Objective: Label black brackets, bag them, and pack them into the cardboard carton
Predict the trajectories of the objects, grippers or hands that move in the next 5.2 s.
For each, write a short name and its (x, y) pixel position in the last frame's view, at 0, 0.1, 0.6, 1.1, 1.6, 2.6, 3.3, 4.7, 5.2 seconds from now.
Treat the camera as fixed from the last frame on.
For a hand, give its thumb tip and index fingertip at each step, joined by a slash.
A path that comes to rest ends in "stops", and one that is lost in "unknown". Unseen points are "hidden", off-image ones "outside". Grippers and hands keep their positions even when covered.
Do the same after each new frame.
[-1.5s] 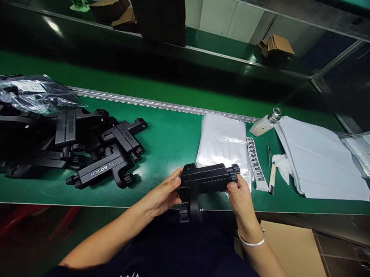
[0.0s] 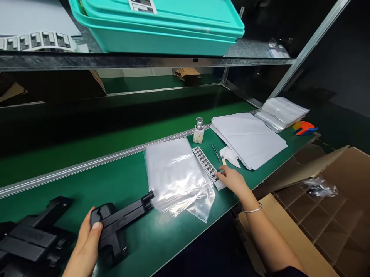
black bracket: (119, 222) (118, 221) (120, 222) (120, 222) (120, 222) (127, 229) (128, 228) (125, 228) (131, 222)
strip of labels: (208, 166) (207, 167) (208, 176) (215, 176) (213, 169) stops
small label sticker: hidden hidden (212, 187) (222, 185) (218, 177) (131, 226) (130, 227) (129, 225) (137, 221)
left hand: (98, 221)/(95, 205) (94, 218)/(92, 206) (216, 194)/(208, 176) (220, 188)/(219, 186) (170, 197)/(172, 190) (117, 231)/(120, 214) (118, 230)/(121, 214) (122, 246)/(130, 229) (136, 242)/(140, 219)
right hand: (217, 172)/(219, 170) (217, 175)/(217, 169) (218, 184)/(214, 181) (228, 185)/(225, 187) (222, 175)/(222, 177) (136, 215)/(139, 220) (137, 215)/(140, 220) (146, 204)/(146, 211) (146, 203)/(146, 210)

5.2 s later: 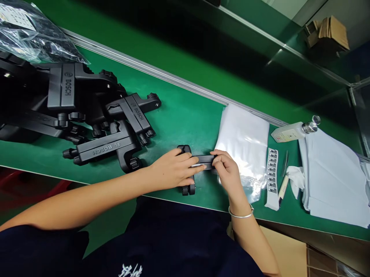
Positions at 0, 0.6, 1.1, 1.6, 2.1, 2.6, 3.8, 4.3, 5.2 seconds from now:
black bracket: (195, 163) (191, 168) (196, 167) (193, 167) (198, 167) (269, 215) (274, 212) (275, 217) (252, 217)
small label sticker: (201, 167) (194, 167) (198, 167) (194, 167) (195, 170) (254, 216) (264, 213) (268, 220) (247, 220)
clear plastic bag: hidden hidden hidden hidden hidden (262, 155) (234, 155) (209, 168) (194, 140)
left hand: (194, 181)/(204, 167) (178, 167)/(184, 162) (183, 168)/(194, 174) unknown
right hand: (216, 161)/(214, 167) (202, 173)/(200, 154) (204, 169)/(200, 154) (204, 169)/(200, 154) (206, 174)/(204, 157) (274, 234)/(260, 203) (282, 233)/(267, 208) (286, 240)/(272, 215) (265, 239)/(252, 212)

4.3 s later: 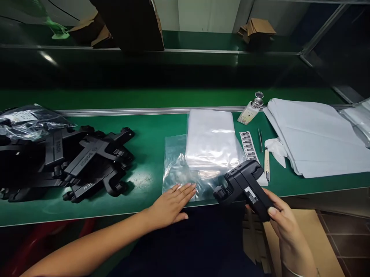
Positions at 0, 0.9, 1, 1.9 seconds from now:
black bracket: (247, 187) (225, 192) (222, 191) (196, 177)
small label sticker: (251, 195) (228, 201) (225, 199) (197, 180)
clear plastic bag: (185, 168) (164, 149) (165, 149) (168, 160)
left hand: (189, 213)/(195, 191) (166, 175)/(172, 177) (166, 175)/(170, 178) (174, 191)/(183, 188)
right hand: (267, 206)/(255, 188) (244, 210)/(233, 192) (241, 208)/(231, 191) (204, 183)/(204, 174)

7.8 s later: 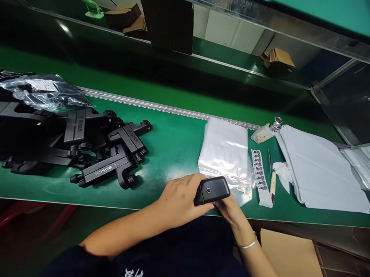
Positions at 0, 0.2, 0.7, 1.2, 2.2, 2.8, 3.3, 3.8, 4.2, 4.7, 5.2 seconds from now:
black bracket: (212, 190) (211, 189) (191, 183) (193, 184) (202, 189) (190, 189) (195, 187) (193, 185) (193, 181) (199, 178) (201, 176)
left hand: (209, 203)/(206, 182) (207, 200)/(203, 173) (175, 177)/(181, 166) (175, 181)/(181, 168) (188, 200)/(193, 181) (171, 183)/(177, 169) (183, 189)/(180, 170) (180, 185)/(177, 168) (178, 166)/(183, 163) (183, 164)/(189, 161) (184, 167)/(189, 161)
right hand: (215, 190)/(209, 179) (216, 190)/(210, 180) (224, 185)/(219, 185) (223, 191)/(219, 185) (226, 187)/(226, 180) (223, 197)/(220, 186) (226, 188)/(222, 188) (223, 187)/(220, 178) (221, 185)/(217, 191) (222, 182)/(221, 177) (225, 176)/(221, 173)

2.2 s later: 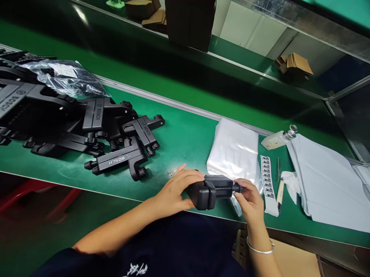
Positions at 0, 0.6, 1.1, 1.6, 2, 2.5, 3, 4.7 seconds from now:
black bracket: (213, 191) (203, 189) (208, 188) (206, 186) (206, 182) (212, 179) (213, 178) (225, 191)
left hand: (199, 199)/(205, 182) (185, 181)/(189, 168) (196, 188)/(191, 169) (193, 184)/(189, 166) (193, 165)/(194, 162) (197, 164)/(201, 161) (199, 167)/(201, 161) (221, 185)/(220, 161)
right hand: (236, 191)/(237, 184) (235, 202)/(233, 190) (238, 192)/(232, 192) (235, 191)/(232, 182) (233, 189)/(227, 194) (233, 185)/(231, 180) (236, 180)/(231, 176) (242, 187)/(230, 175)

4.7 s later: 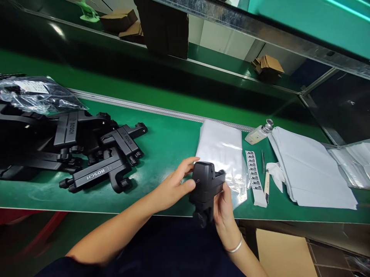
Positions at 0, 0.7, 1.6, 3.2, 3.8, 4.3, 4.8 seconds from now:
black bracket: (206, 189) (203, 189) (201, 187) (178, 184) (177, 173) stops
strip of labels: (254, 177) (254, 177) (254, 177) (254, 177) (259, 177) (264, 184) (258, 182)
small label sticker: hidden hidden hidden hidden (259, 186) (267, 196) (294, 207)
left hand: (199, 183)/(200, 160) (190, 197)/(187, 168) (188, 198)/(186, 164) (175, 163)/(176, 159) (199, 171)/(199, 166) (275, 201)/(270, 195) (267, 209)/(265, 193)
right hand: (225, 182)/(214, 173) (220, 202)/(224, 182) (221, 199)/(219, 176) (226, 193)/(227, 172) (268, 189)/(265, 182) (277, 201)/(273, 195) (294, 208)/(293, 208)

